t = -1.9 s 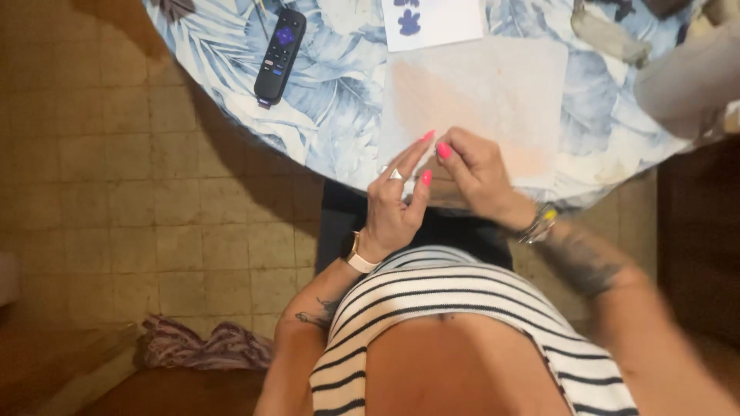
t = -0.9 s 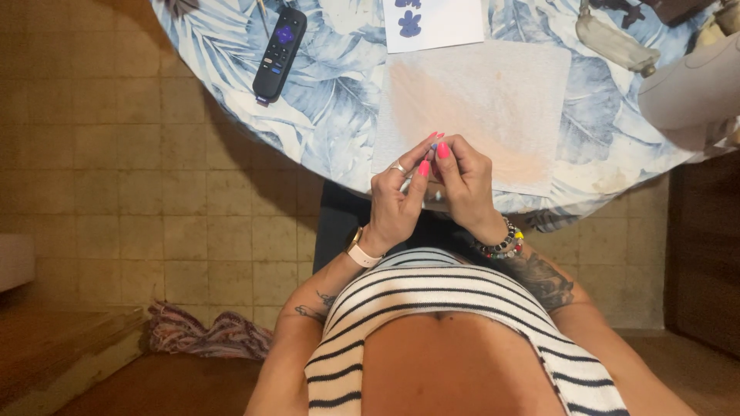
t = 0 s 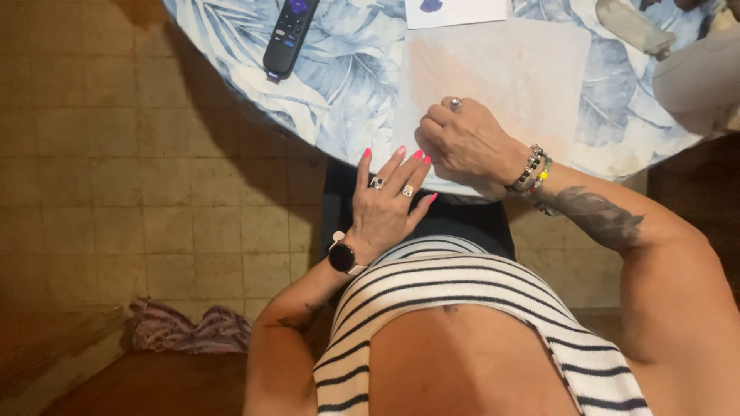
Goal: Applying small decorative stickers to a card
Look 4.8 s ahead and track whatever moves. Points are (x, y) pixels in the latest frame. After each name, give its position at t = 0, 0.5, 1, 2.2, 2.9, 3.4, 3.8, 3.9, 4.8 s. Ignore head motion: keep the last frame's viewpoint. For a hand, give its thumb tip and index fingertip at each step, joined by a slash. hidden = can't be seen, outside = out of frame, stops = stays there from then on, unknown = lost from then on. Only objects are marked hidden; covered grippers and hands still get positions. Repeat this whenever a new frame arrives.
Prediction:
left hand: (433, 193)/(430, 161) (437, 195)/(432, 160) (479, 140)/(486, 112) (484, 134)/(490, 114) (479, 137)/(484, 124) (477, 137)/(484, 128) (472, 142)/(479, 132) (470, 143)/(478, 131) (440, 192)/(432, 158)
right hand: (424, 141)/(433, 138) (455, 171)/(459, 164) (482, 116)/(476, 139) (491, 121)/(479, 141) (485, 120)/(477, 146) (484, 125)/(477, 149) (480, 130)/(473, 151) (479, 129)/(472, 150) (444, 154)/(453, 149)

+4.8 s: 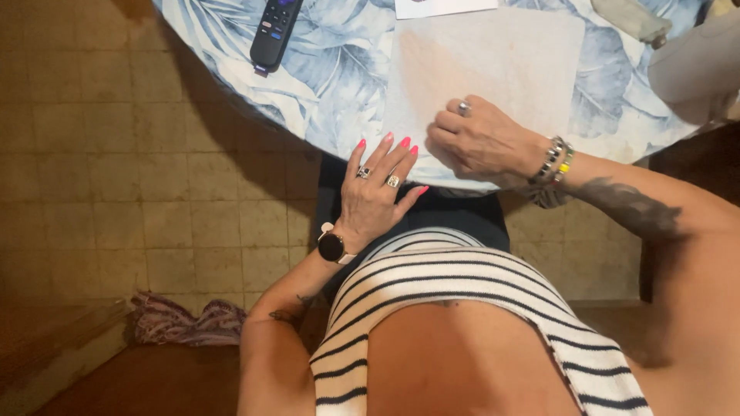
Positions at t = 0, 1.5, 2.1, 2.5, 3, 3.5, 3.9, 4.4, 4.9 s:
left hand: (427, 185)/(418, 152) (440, 163)/(440, 127) (428, 169)/(420, 136) outside outside outside outside outside outside
right hand: (431, 147)/(440, 142) (442, 133)/(439, 148) (455, 133)/(451, 123) outside outside outside outside outside outside

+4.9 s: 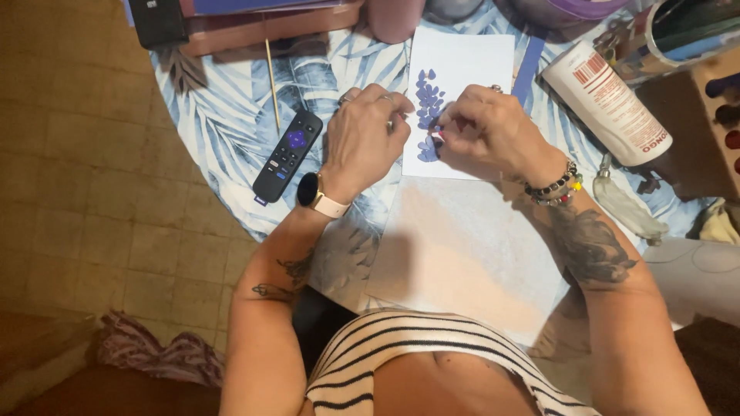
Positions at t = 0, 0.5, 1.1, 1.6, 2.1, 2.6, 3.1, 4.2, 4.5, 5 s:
small purple petal piece: (434, 129) (420, 137) (421, 137) (420, 137) (421, 136) (424, 141) stops
small purple petal piece: hidden hidden hidden hidden hidden (436, 119) (436, 119) (441, 119) (440, 120) (452, 136)
left hand: (398, 117)/(409, 109) (397, 138)/(404, 140) (398, 139)/(408, 139) (398, 140)/(408, 139) (398, 140)/(410, 139) (400, 141)/(409, 142) (399, 140)/(410, 141) (393, 136)/(408, 132) (392, 134)/(406, 130) (386, 127)/(405, 117)
right hand: (443, 132)/(447, 120) (423, 142)/(427, 133) (422, 140)/(427, 132) (423, 143)/(426, 132) (425, 141)/(425, 132) (446, 128)/(445, 123) (447, 127)/(447, 123) (459, 133)/(449, 128) (448, 139)/(456, 127) (467, 135)/(464, 125)

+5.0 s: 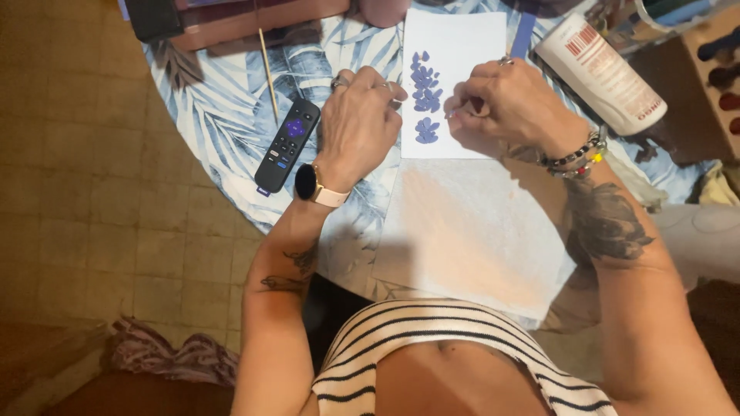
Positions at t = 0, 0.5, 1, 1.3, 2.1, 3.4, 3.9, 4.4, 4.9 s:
small purple petal piece: (449, 114) (490, 209) (489, 336) (486, 349) hidden hidden hidden hidden (456, 297)
left hand: (383, 109)/(402, 97) (444, 220)/(456, 198) (479, 343)/(481, 341) (477, 349)/(477, 353) (477, 339)/(484, 311) (429, 336)/(433, 306) (426, 336)/(429, 299) (452, 314)/(461, 292) (447, 303)/(456, 296)
right hand: (464, 113)/(460, 104) (492, 210)/(507, 205) (491, 327)/(500, 333) (510, 327)/(502, 324) (491, 298)/(479, 307) (465, 293)/(474, 286) (414, 236)/(430, 246) (486, 287)/(489, 291) (462, 288)/(456, 306)

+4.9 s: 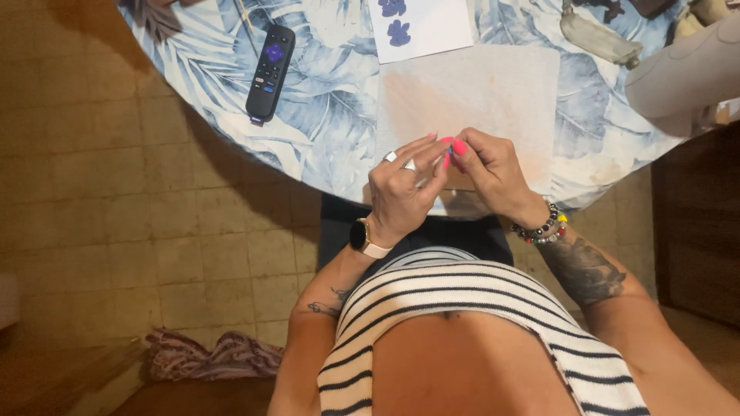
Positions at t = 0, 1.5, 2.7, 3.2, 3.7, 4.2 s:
left hand: (444, 159)/(449, 144) (436, 217)/(422, 175) (441, 173)/(443, 157) (440, 180)/(441, 172) (431, 214)/(422, 184) (442, 172)/(441, 151)
right hand: (455, 141)/(455, 169) (455, 191)/(459, 186) (451, 164)/(457, 173) (449, 165)/(454, 175) (389, 119)/(406, 130) (455, 157)/(461, 167)

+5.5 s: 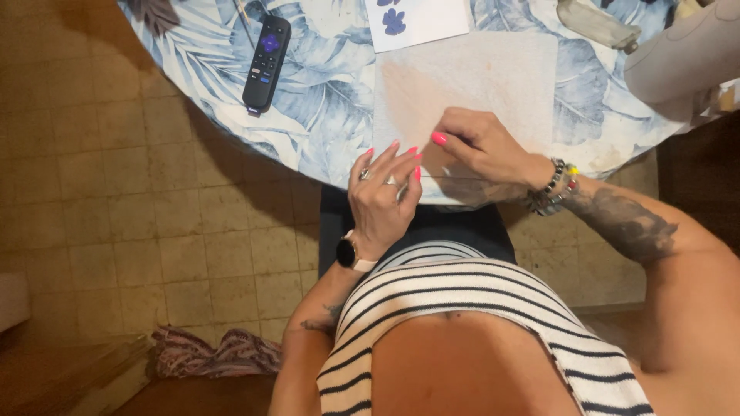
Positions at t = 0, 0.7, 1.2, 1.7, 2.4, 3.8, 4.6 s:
small purple petal piece: hidden hidden (446, 129) hidden hidden (442, 151) (436, 150)
left hand: (420, 170)/(421, 159) (422, 183)/(417, 160) (427, 159)/(429, 136) (430, 156)/(433, 141) (433, 157)/(435, 147) (439, 162)/(444, 140) (433, 164)/(433, 148)
right hand: (434, 136)/(440, 145) (456, 167)/(466, 168) (448, 135)/(451, 152) (436, 139)/(439, 156) (435, 142)/(442, 158) (445, 152)/(446, 163) (438, 146)/(442, 167)

